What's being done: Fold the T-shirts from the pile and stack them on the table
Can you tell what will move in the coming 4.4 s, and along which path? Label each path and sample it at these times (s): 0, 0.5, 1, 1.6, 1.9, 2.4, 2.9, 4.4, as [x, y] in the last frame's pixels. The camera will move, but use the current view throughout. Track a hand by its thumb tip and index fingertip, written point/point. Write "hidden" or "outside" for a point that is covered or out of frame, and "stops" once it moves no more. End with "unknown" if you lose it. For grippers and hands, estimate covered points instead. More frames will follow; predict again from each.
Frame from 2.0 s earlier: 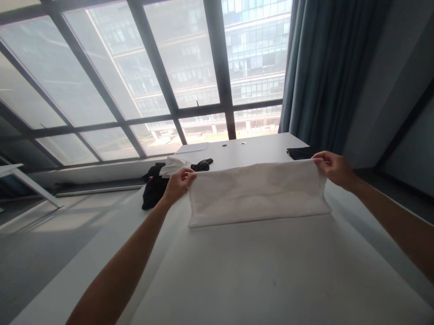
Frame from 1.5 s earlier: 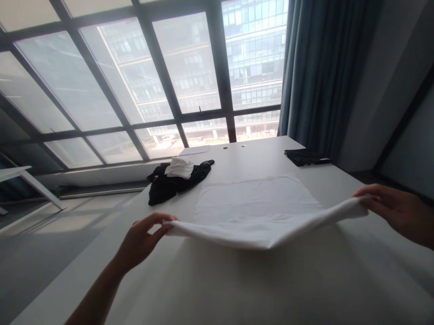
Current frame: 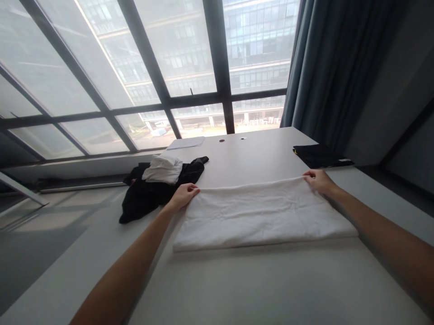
left hand: [201, 190]/[199, 191] [203, 189]/[200, 183] [252, 202]/[249, 190] [209, 194]/[207, 186] [245, 209]/[243, 195] [224, 219]/[223, 204] [199, 217]/[199, 203] [249, 205]/[245, 192]
right hand: [304, 177]/[302, 178] [300, 179]/[299, 176] [251, 198]/[250, 189] [297, 188]/[296, 180] [266, 209]/[265, 194] [320, 216]/[321, 200] [315, 220]/[308, 203] [275, 193]/[275, 182]

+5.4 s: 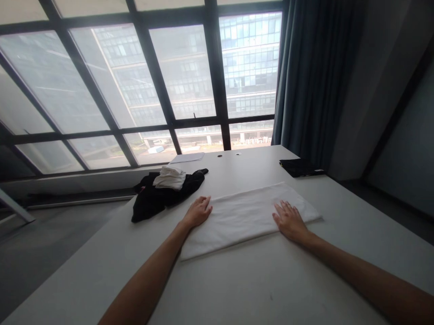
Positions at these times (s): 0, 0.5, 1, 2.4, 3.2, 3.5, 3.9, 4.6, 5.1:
white T-shirt: [245, 217] [242, 220] [244, 231] [245, 231] [245, 231] [245, 231] [243, 236] [244, 235] [247, 253]
left hand: [210, 206]/[211, 198] [205, 205]/[200, 208] [201, 238]/[185, 244] [227, 239]/[231, 224] [205, 301]/[222, 267] [191, 298]/[206, 268] [191, 284]/[202, 280] [196, 278]/[203, 272] [194, 308]/[201, 317]
right hand: [274, 214]/[275, 204] [275, 213]/[275, 204] [270, 202]/[263, 194] [266, 199]/[268, 192] [237, 319]/[220, 284] outside/[230, 308] outside [266, 319]/outside outside

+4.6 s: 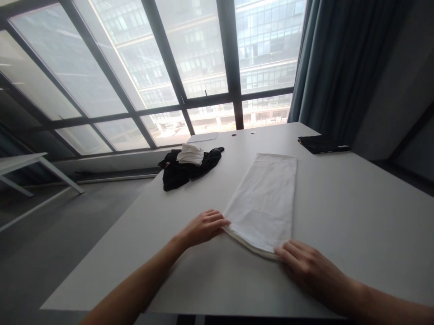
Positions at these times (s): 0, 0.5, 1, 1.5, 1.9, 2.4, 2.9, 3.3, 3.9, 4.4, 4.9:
white T-shirt: [266, 199] [272, 209] [288, 211] [276, 180] [269, 182] [269, 179] stops
left hand: [225, 229]/[229, 226] [228, 246]/[234, 253] [239, 242]/[245, 245] [252, 156]/[251, 156] [252, 164]/[251, 163] [252, 160]/[251, 160] [267, 169]/[266, 162] [262, 167]/[260, 161] [271, 174]/[268, 166] [306, 208]/[306, 187] [305, 204]/[304, 199]
right hand: [287, 259]/[278, 265] [317, 284]/[320, 297] [339, 260]/[338, 266] [300, 156]/[296, 155] [286, 163]/[285, 161] [286, 161]/[285, 158] [275, 167]/[273, 160] [273, 172]/[272, 165] [276, 169]/[272, 164] [280, 168]/[276, 162] [280, 167]/[276, 161]

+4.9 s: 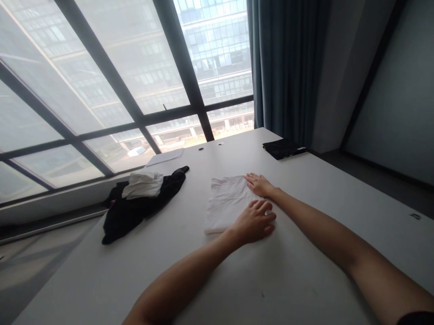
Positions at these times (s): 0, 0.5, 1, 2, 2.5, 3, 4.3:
white T-shirt: [233, 202] [233, 202] [233, 202] [233, 202] [233, 202] [233, 202] [246, 182]
left hand: [275, 227]/[273, 220] [279, 225]/[274, 219] [281, 226]/[278, 225] [231, 187]/[227, 181] [224, 188]/[221, 181] [226, 188]/[225, 180] [252, 206]/[260, 204]
right hand: [248, 183]/[244, 176] [248, 184]/[244, 176] [248, 183]/[244, 176] [247, 184]/[244, 177] [248, 184]/[244, 177] [261, 166]/[257, 161] unknown

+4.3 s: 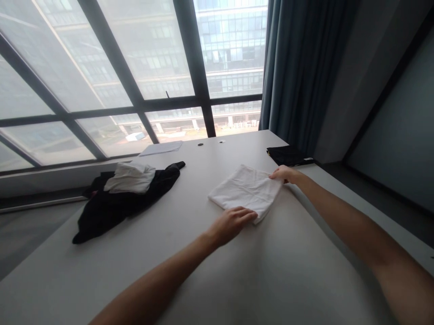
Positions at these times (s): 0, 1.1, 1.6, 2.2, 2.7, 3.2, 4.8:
white T-shirt: [247, 192] [259, 201] stops
folded black T-shirt with white print: [289, 155] [289, 156] [286, 155] [304, 147] [250, 151] [246, 160] [255, 198]
left hand: [250, 222]/[259, 221] [250, 207]/[257, 203] [250, 206]/[258, 202] [251, 203]/[255, 197] [234, 166]/[245, 166] [226, 161]/[221, 155] [236, 197]/[231, 183]

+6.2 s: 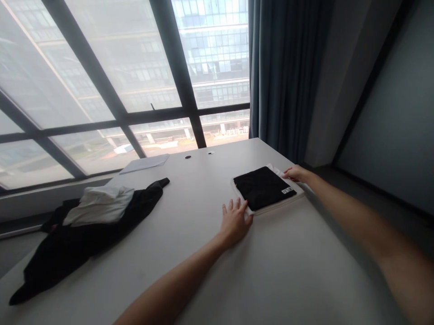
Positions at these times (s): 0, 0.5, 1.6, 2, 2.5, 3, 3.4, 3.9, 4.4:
white T-shirt: [271, 206] [272, 190] [275, 195] [275, 195] [275, 195] [281, 192] [282, 184] [279, 191] [279, 191]
folded black T-shirt with white print: [263, 187] [270, 173] [269, 179] [269, 179] [269, 179] [270, 177] [272, 172] [272, 176] [272, 176]
left hand: [252, 216]/[247, 201] [262, 197]/[257, 186] [194, 251]/[199, 235] [195, 254]/[199, 237] stops
right hand: [280, 177]/[284, 173] [288, 167]/[290, 164] [230, 219]/[232, 212] [227, 224]/[229, 215] [237, 209]/[237, 198] [256, 190]/[252, 181] [260, 183]/[256, 177] [203, 239]/[200, 227] [200, 243]/[198, 231]

